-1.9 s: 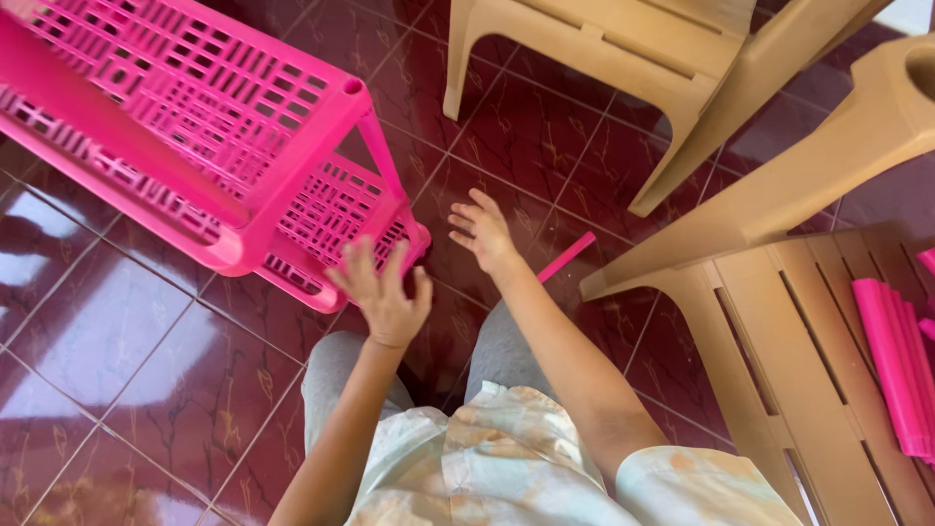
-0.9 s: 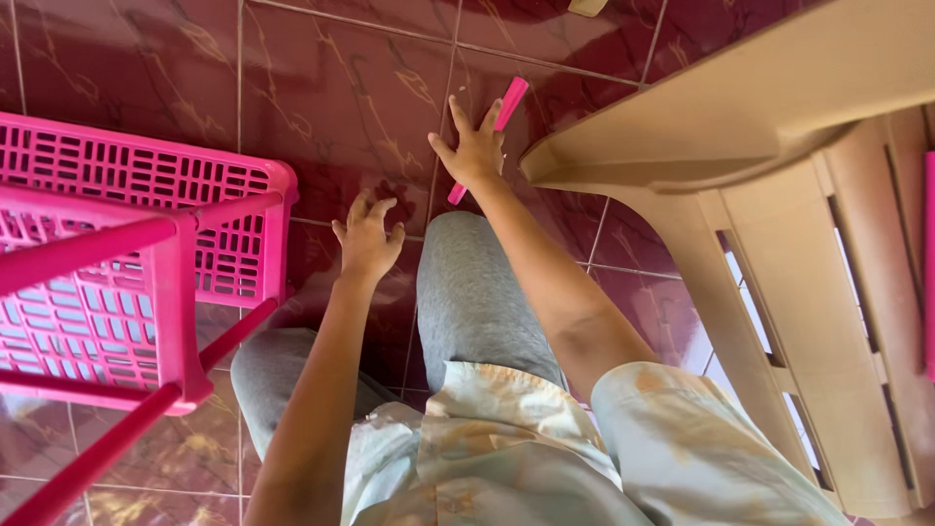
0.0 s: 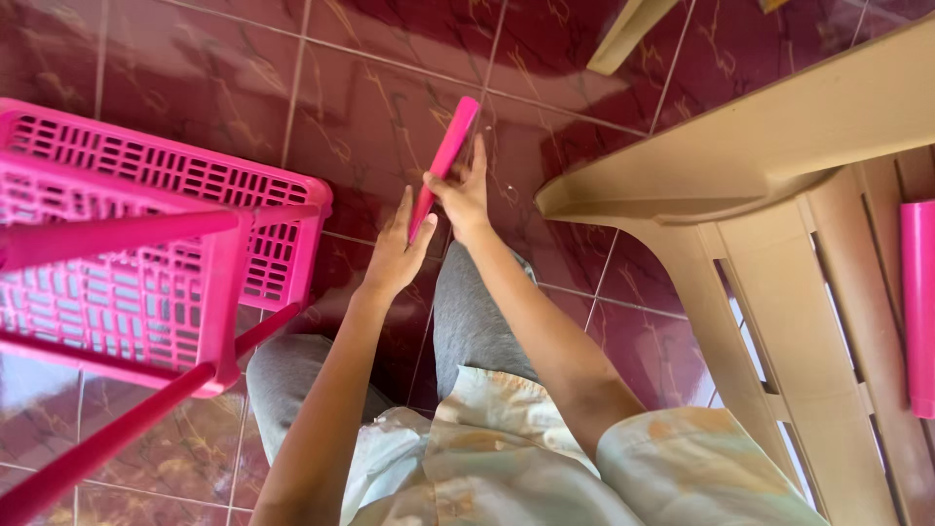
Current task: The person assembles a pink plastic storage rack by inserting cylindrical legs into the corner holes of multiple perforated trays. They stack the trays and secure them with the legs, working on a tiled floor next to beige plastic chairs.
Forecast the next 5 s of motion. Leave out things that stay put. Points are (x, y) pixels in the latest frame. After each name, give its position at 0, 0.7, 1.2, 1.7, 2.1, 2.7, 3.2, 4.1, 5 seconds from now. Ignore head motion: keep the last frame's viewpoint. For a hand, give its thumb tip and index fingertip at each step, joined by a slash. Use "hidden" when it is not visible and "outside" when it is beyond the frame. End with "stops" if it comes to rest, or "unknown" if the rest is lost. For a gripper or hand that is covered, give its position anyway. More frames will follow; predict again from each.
pink cylindrical leg: (443, 168) (387, 244) outside outside outside outside hidden hidden outside
pink tiered storage rack: (131, 263) (131, 263) outside outside outside outside outside outside outside
left hand: (430, 221)/(408, 190) (327, 317)/(319, 298) (182, 300)/(67, 255) (192, 354)/(124, 346) (207, 415)/(104, 415) (221, 435)/(138, 430) (223, 444)/(143, 421) (200, 448)/(143, 427) outside
right hand: (430, 180)/(479, 140) (378, 158)/(397, 100) (45, 79)/(141, 136) (198, 265)/(229, 266) (261, 334)/(283, 322) (247, 384)/(289, 327) outside/(140, 365) outside (107, 328)/(139, 265)

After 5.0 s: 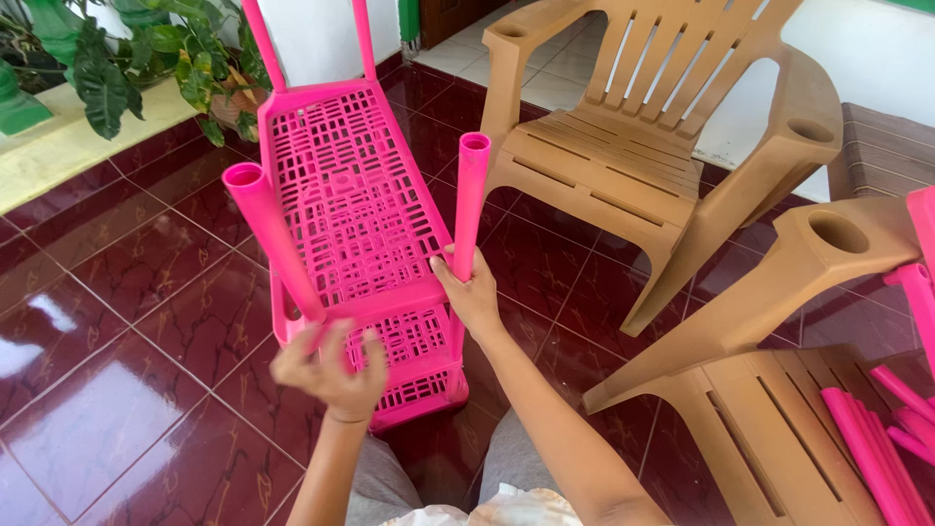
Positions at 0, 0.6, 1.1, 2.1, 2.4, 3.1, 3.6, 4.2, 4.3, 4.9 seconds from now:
pink cylindrical leg: (469, 207) (604, 178) (690, 149) (674, 155) stops
pink tiered storage rack: (355, 226) (415, 220) (447, 225) stops
pink perforated tray: (925, 234) (925, 234) (925, 234) (925, 234) outside outside outside outside outside hidden
left hand: (365, 331)/(339, 322) (411, 335)/(413, 319) (554, 332)/(549, 320) (677, 404)/(681, 402) (692, 401)/(695, 400) (716, 390)/(717, 389) (709, 378)/(710, 376) (719, 351)/(719, 346) (730, 346)/(728, 339) outside
right hand: (435, 261)/(447, 250) (534, 256)/(537, 221) (629, 248)/(645, 230) (920, 472)/outside outside outside outside outside outside outside

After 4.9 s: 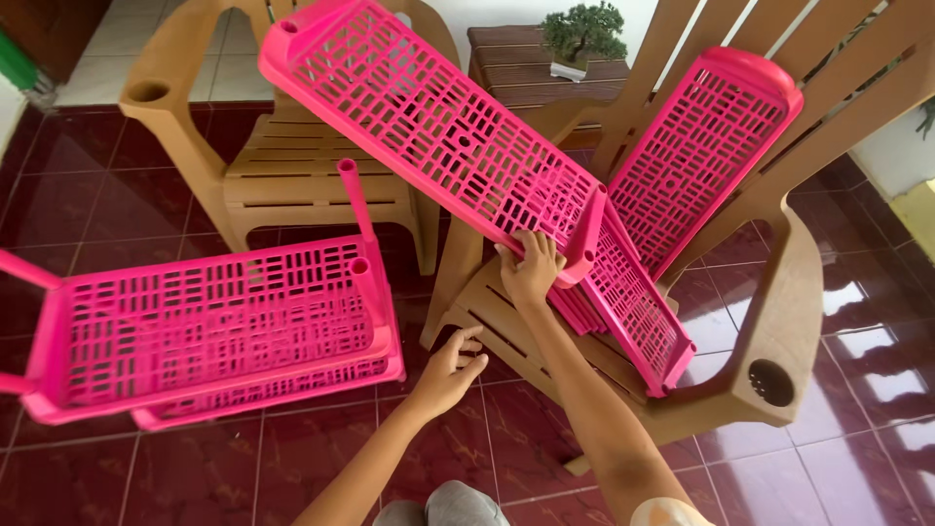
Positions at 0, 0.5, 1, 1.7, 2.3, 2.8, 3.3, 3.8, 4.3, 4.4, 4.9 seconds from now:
pink perforated tray: (443, 134) (346, 48) (42, 248) outside (1, 276) (42, 292) (78, 291) (84, 271) (96, 277) (94, 274) (78, 273)
left hand: (483, 357)/(477, 328) (184, 325)/(212, 318) outside outside outside outside outside outside outside outside outside
right hand: (499, 246)/(515, 238) (474, 198)/(492, 181) (312, 322)/(320, 294) (189, 359)/(190, 339) (208, 355)/(213, 333) (331, 286)/(349, 280) (334, 303)/(352, 292) (331, 278)/(358, 269) (331, 279)/(358, 272) (330, 277)/(357, 273) (316, 277)/(340, 269)

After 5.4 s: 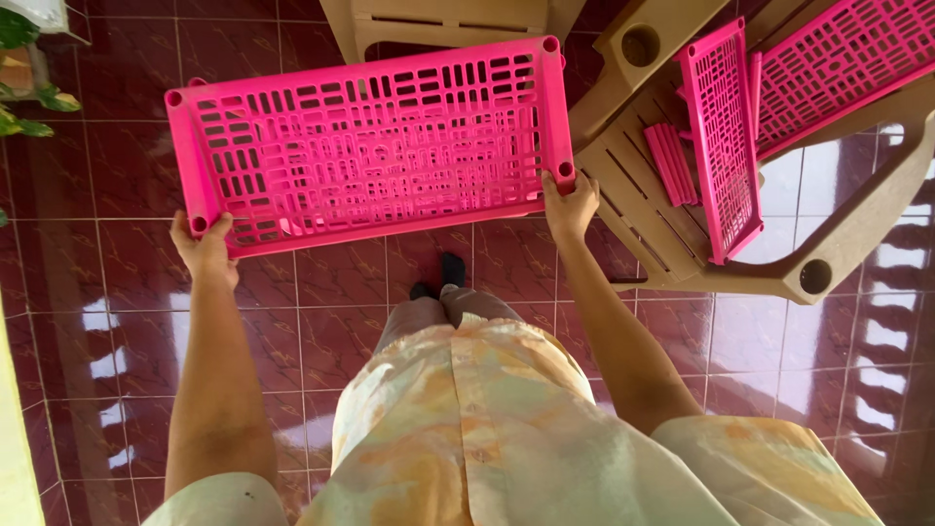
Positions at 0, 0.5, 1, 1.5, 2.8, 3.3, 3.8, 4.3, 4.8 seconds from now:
pink perforated tray: (374, 146) (377, 141) (386, 137) (412, 120) (406, 114) (406, 113) (404, 114) (406, 118) (407, 108)
left hand: (228, 219)/(186, 212) (338, 230)/(347, 242) (507, 192)/(509, 190) (546, 180)/(536, 173) (543, 182)/(533, 177) (547, 182)/(536, 176) (545, 182)/(534, 174) (546, 183)/(536, 174) (557, 189)/(542, 171)
right hand: (546, 176)/(560, 179) (545, 169)/(566, 168) (558, 164)/(550, 169) (566, 152)/(559, 157) (542, 38)/(543, 39) (555, 33)/(548, 38) (557, 35)/(549, 44) (556, 38)/(550, 48) (563, 25)/(560, 34)

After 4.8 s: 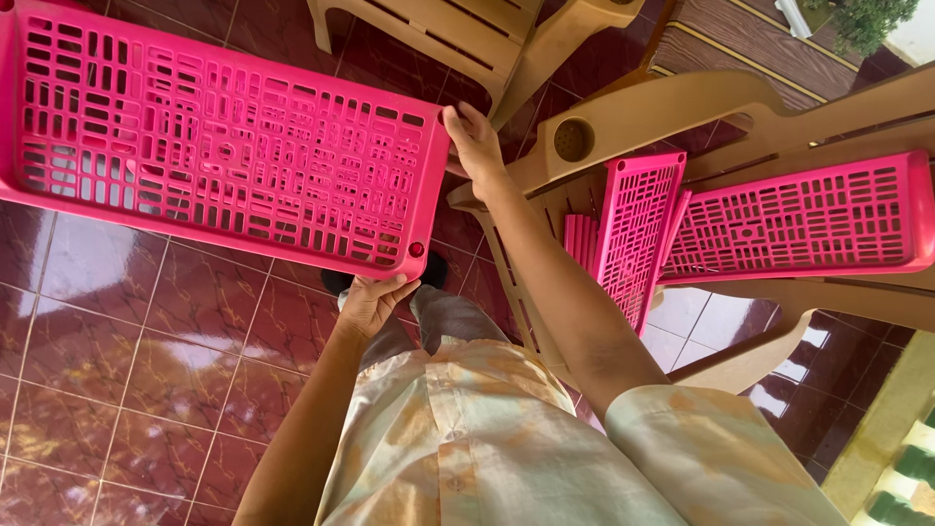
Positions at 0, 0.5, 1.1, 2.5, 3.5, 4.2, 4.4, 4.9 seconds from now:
pink perforated tray: (226, 146) (233, 155) (243, 156) (248, 163) (198, 169) (198, 161) (198, 164) (174, 178)
left hand: (403, 277)/(397, 251) (423, 281)/(421, 265) (422, 270)/(422, 255) (411, 253)/(413, 247) (60, 247)/outside (56, 228)/(43, 191) (66, 226)/(38, 183) (44, 174)/(3, 133)
right hand: (446, 109)/(461, 109) (422, 275)/(426, 251) (422, 269)/(430, 251) (429, 251)/(455, 230) (177, 254)/(141, 222) (40, 257)/outside (43, 253)/outside (26, 220)/outside

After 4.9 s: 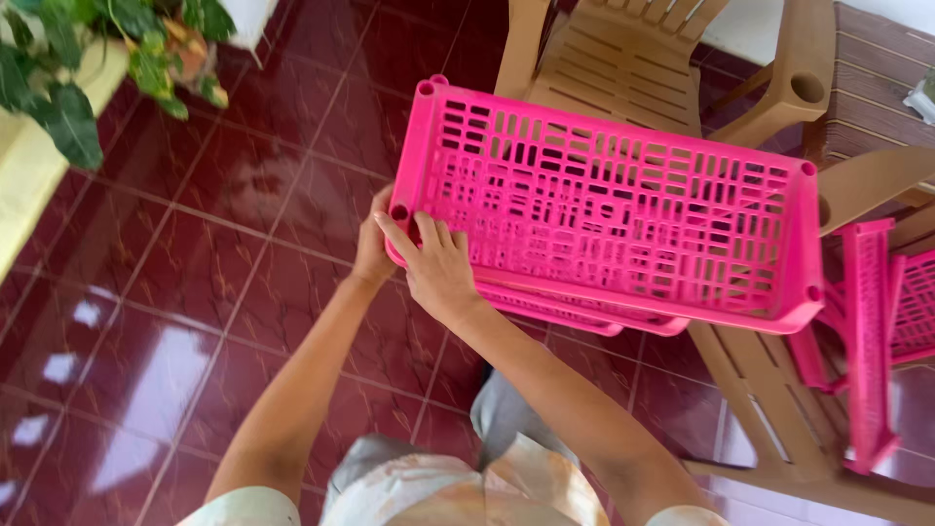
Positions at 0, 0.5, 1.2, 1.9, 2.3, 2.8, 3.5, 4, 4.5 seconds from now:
pink perforated tray: (602, 207) (580, 234) (579, 234) (572, 227) (578, 221) (579, 236) (595, 232) stops
left hand: (419, 223)/(399, 183) (429, 231)/(404, 180) (420, 222)/(421, 196) (419, 221)/(421, 196) (428, 238)/(436, 220) (435, 282)/(442, 244) (454, 155)/(461, 130) (450, 154)/(456, 132) (448, 159)/(454, 136)
right hand: (411, 264)/(381, 212) (404, 267)/(384, 217) (414, 261)/(401, 210) (402, 267)/(400, 207) (395, 265)/(398, 208) (389, 318)/(410, 244) (437, 164)/(445, 135) (436, 150)/(446, 136) (427, 124)/(443, 125)

